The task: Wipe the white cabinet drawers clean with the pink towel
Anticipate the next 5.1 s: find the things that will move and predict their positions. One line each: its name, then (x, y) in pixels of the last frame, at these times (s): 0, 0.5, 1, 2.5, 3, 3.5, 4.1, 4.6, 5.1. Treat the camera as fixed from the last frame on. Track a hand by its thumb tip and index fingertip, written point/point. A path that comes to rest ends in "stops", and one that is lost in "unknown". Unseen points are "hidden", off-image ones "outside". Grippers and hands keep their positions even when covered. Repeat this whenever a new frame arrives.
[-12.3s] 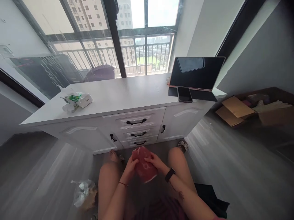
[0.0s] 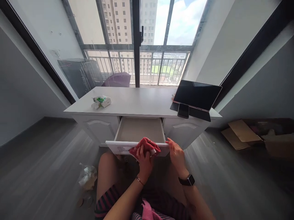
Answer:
pink towel: (145, 147) (159, 157) (121, 154) hidden (123, 155) (154, 159) (126, 177) (122, 181) (122, 185)
white drawer with black handle: (138, 150) (139, 149) (138, 149) (138, 149) (138, 149) (138, 148) (139, 147) (141, 127) (141, 124)
left hand: (152, 155)/(151, 152) (160, 159)/(167, 155) (124, 157)/(129, 156) unknown
right hand: (170, 143)/(165, 141) (165, 144)/(164, 143) (164, 143)/(164, 144) (165, 141)/(165, 145) (165, 142)/(165, 143) (160, 146)/(160, 143) (137, 152)/(136, 150) (139, 131)/(139, 130) (141, 142)/(141, 136)

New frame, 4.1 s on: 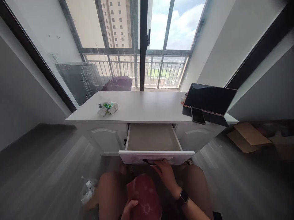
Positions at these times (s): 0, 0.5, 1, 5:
pink towel: (144, 197) (138, 202) (139, 207) (145, 168)
white drawer with black handle: (155, 158) (153, 134) (151, 130) (151, 130)
white drawer with black handle: hidden (148, 144) (148, 144) (153, 171)
left hand: (137, 199)/(139, 195) (130, 199)/(130, 191) (135, 203)/(138, 197) (146, 162)/(145, 159)
right hand: (153, 165)/(151, 162) (151, 138)/(150, 138) (153, 151)/(152, 144) (155, 183)/(152, 175)

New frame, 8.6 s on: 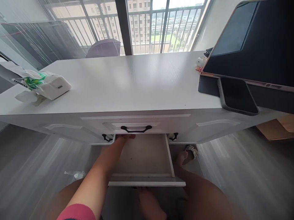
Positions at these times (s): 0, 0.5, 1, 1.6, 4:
pink towel: hidden (126, 167) (85, 199) (126, 192) hidden
white drawer with black handle: (146, 185) (138, 193) (136, 203) (133, 198) (130, 197)
right hand: (136, 200)/(137, 190) (140, 204)/(134, 187) (171, 186)/(167, 179) (169, 187)/(167, 182) (164, 178)/(167, 181)

